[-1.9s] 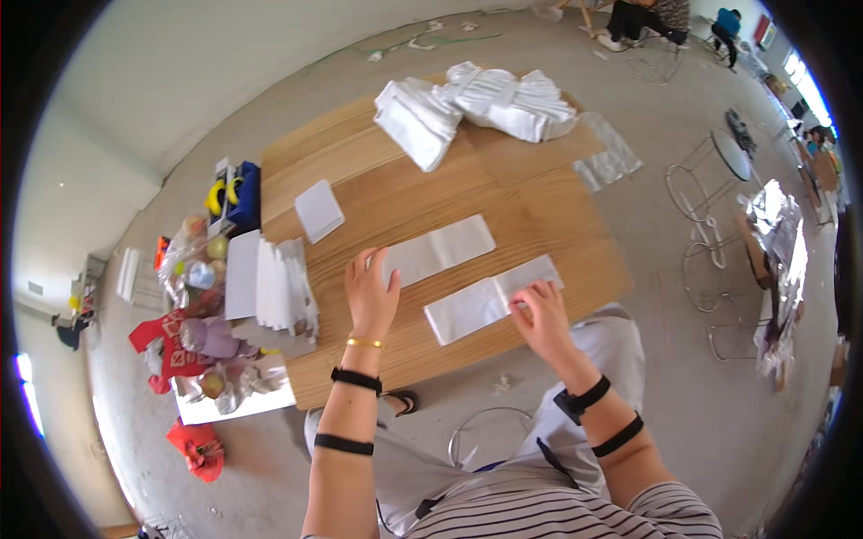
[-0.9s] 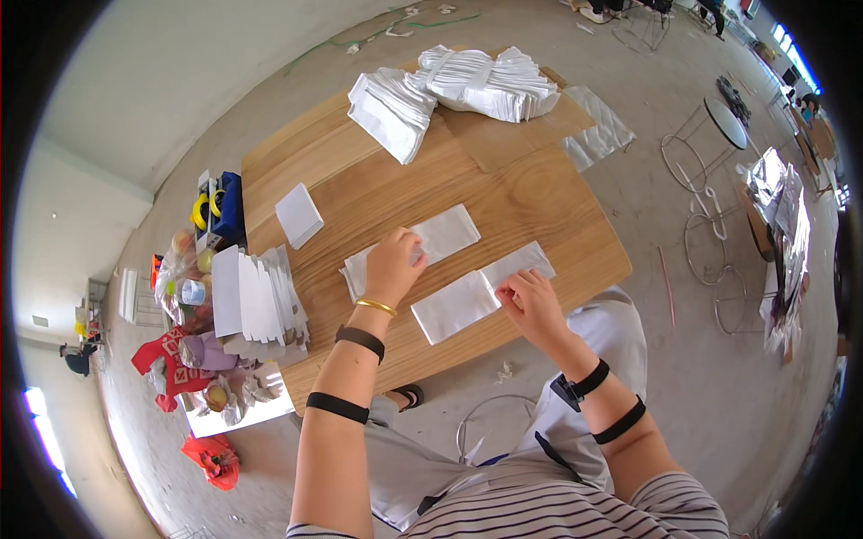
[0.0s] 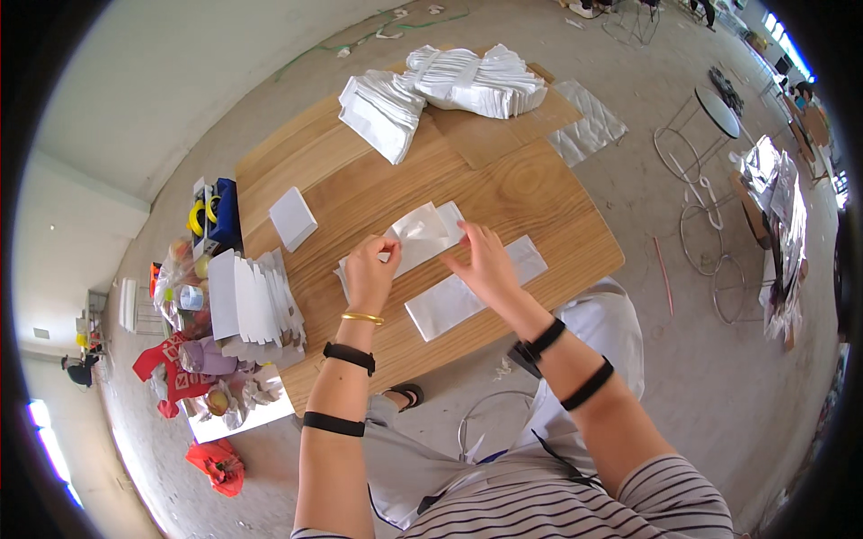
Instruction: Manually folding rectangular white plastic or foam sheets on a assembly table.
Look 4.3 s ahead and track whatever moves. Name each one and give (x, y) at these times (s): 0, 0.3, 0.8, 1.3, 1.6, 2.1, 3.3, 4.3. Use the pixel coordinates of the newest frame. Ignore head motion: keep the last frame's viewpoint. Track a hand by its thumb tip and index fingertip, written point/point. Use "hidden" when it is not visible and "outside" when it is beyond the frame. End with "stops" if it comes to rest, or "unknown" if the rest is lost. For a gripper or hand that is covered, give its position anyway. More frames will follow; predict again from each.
white plastic sheet strip: (415, 237) (379, 252) (354, 331) (379, 336) (376, 340) (376, 339) (435, 313) (407, 327)
left hand: (397, 247)/(395, 247) (346, 259)/(344, 255) (301, 386)/(302, 385) (382, 386)/(360, 367) (426, 366)/(393, 336) (430, 365)/(393, 337) (492, 326)/(474, 283) (507, 331)/(484, 291)
right hand: (447, 252)/(457, 246) (425, 237)/(435, 234) (464, 296)/(471, 301) (485, 299)/(489, 302) (480, 299)/(490, 299) (482, 296)/(499, 297) (525, 253)/(529, 243) (511, 256)/(520, 247)

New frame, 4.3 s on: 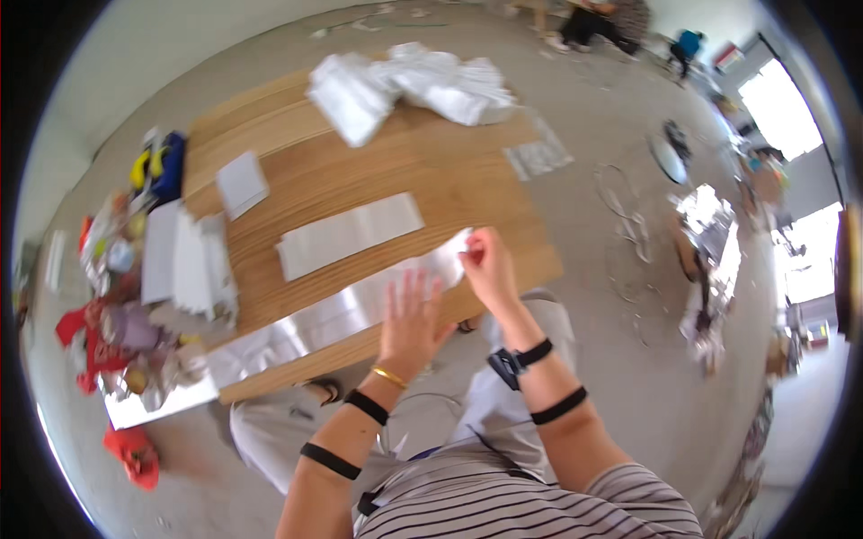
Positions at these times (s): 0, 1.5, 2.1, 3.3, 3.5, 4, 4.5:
white plastic sheet strip: (348, 310) (280, 341) (286, 332) (404, 282) (403, 281) (400, 281) (395, 289)
left hand: (442, 326)/(423, 284) (236, 369)/(217, 373) (329, 322)/(305, 316) unknown
right hand: (454, 254)/(463, 247) (381, 295)/(388, 295) (331, 331)/(336, 313) (469, 267)/(477, 259) (418, 288)/(422, 264) (371, 327)/(369, 282) (365, 330)/(362, 282)

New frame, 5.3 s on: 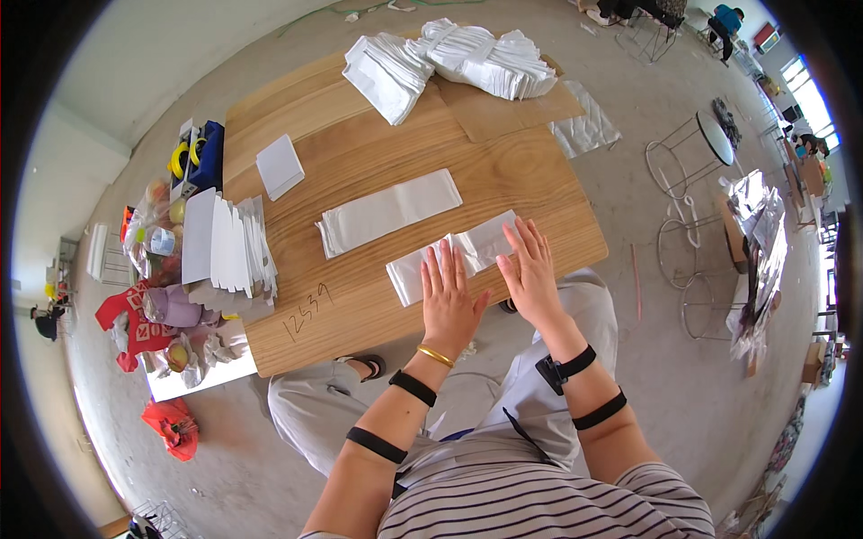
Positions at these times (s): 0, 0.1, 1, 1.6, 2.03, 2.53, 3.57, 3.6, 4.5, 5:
white plastic sheet strip: (390, 212) (390, 212) (390, 212) (402, 203) (394, 201) (375, 274) (379, 296) stops
left hand: (487, 291)/(452, 248) (485, 292)/(452, 248) (403, 255)/(384, 224) (390, 210)/(387, 210) (372, 203)/(369, 202) (342, 299)/(342, 294) (398, 294)/(392, 301) (398, 294)/(392, 301) (405, 299)/(398, 298) (403, 298)/(397, 301)
right hand: (500, 258)/(510, 223) (497, 259)/(505, 228) (468, 262)/(472, 229) (481, 258)/(483, 242) (450, 252)/(450, 243) (409, 256)/(414, 264) (412, 281)/(414, 280) (410, 285)/(413, 282) stops

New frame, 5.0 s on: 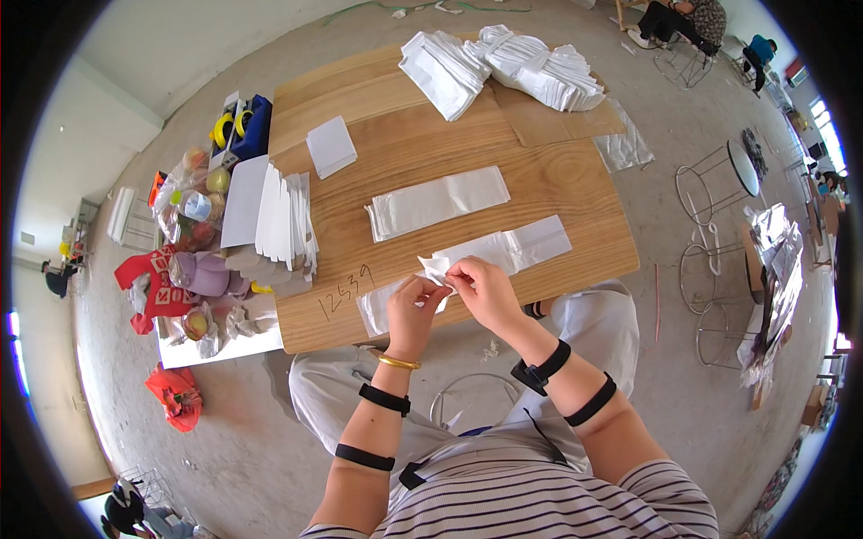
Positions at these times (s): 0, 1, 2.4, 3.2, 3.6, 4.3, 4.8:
white plastic sheet strip: (415, 284) (409, 284) (423, 292) (432, 290) (430, 272) (433, 272) (440, 273)
left hand: (444, 289)/(438, 291) (393, 280)/(393, 275) (370, 311)/(369, 312) (430, 336)/(398, 297) (427, 310)/(399, 275) (421, 310)/(390, 277) (513, 297)/(485, 246)
right hand: (452, 277)/(454, 277) (422, 289)/(429, 290) (484, 276)/(483, 275) (488, 275)/(499, 277) (492, 261)/(502, 265) (501, 260)/(513, 263) (530, 248)/(542, 248)

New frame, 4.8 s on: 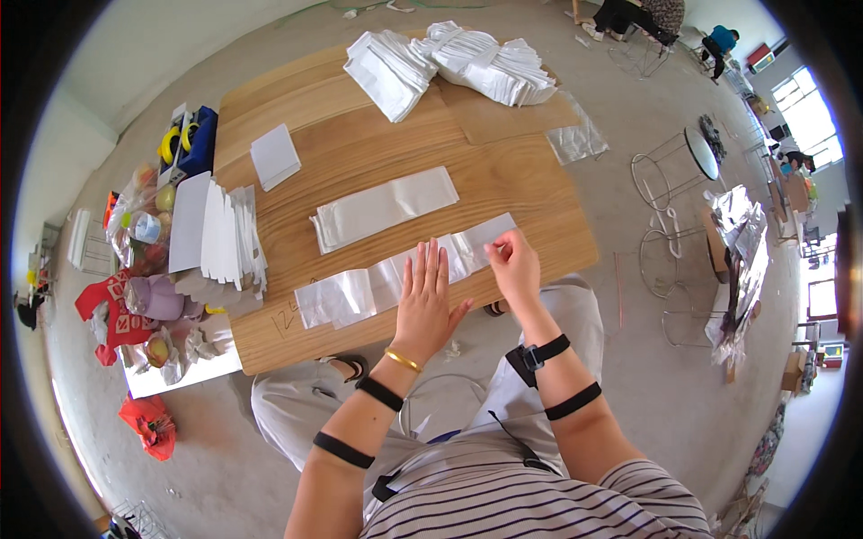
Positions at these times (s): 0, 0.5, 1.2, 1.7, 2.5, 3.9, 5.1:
white plastic sheet strip: (394, 280) (408, 273) (380, 279) (380, 285) (386, 283) (396, 280) (445, 261)
left hand: (470, 300)/(438, 250) (485, 294)/(464, 247) (423, 316)/(403, 277) (353, 338)/(332, 310) (314, 302)/(306, 308) (337, 284)/(321, 276) (429, 308)/(402, 268)
right hand: (485, 248)/(497, 247) (517, 237)/(525, 239) (442, 263)/(440, 245) (413, 282)/(411, 269) (415, 270)/(423, 267) (454, 234)/(453, 240) (484, 246)/(488, 236)

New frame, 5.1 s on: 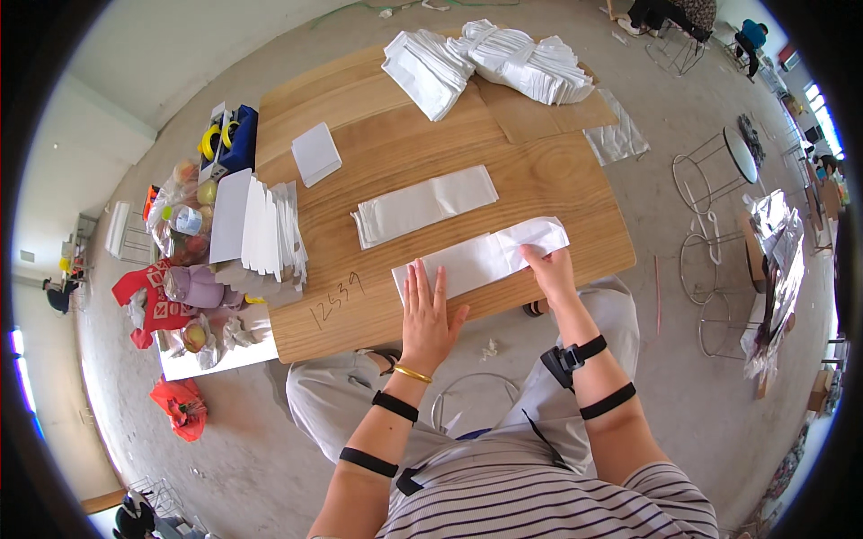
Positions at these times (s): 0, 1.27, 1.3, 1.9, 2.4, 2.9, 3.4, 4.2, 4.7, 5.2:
left hand: (464, 306)/(439, 266) (461, 306)/(426, 265) (461, 306)/(423, 265) (454, 315)/(423, 278) (433, 305)/(402, 271) (521, 288)/(480, 251) (471, 293)/(441, 251) (473, 309)/(452, 263) (451, 303)/(443, 264) (450, 301)/(440, 262)

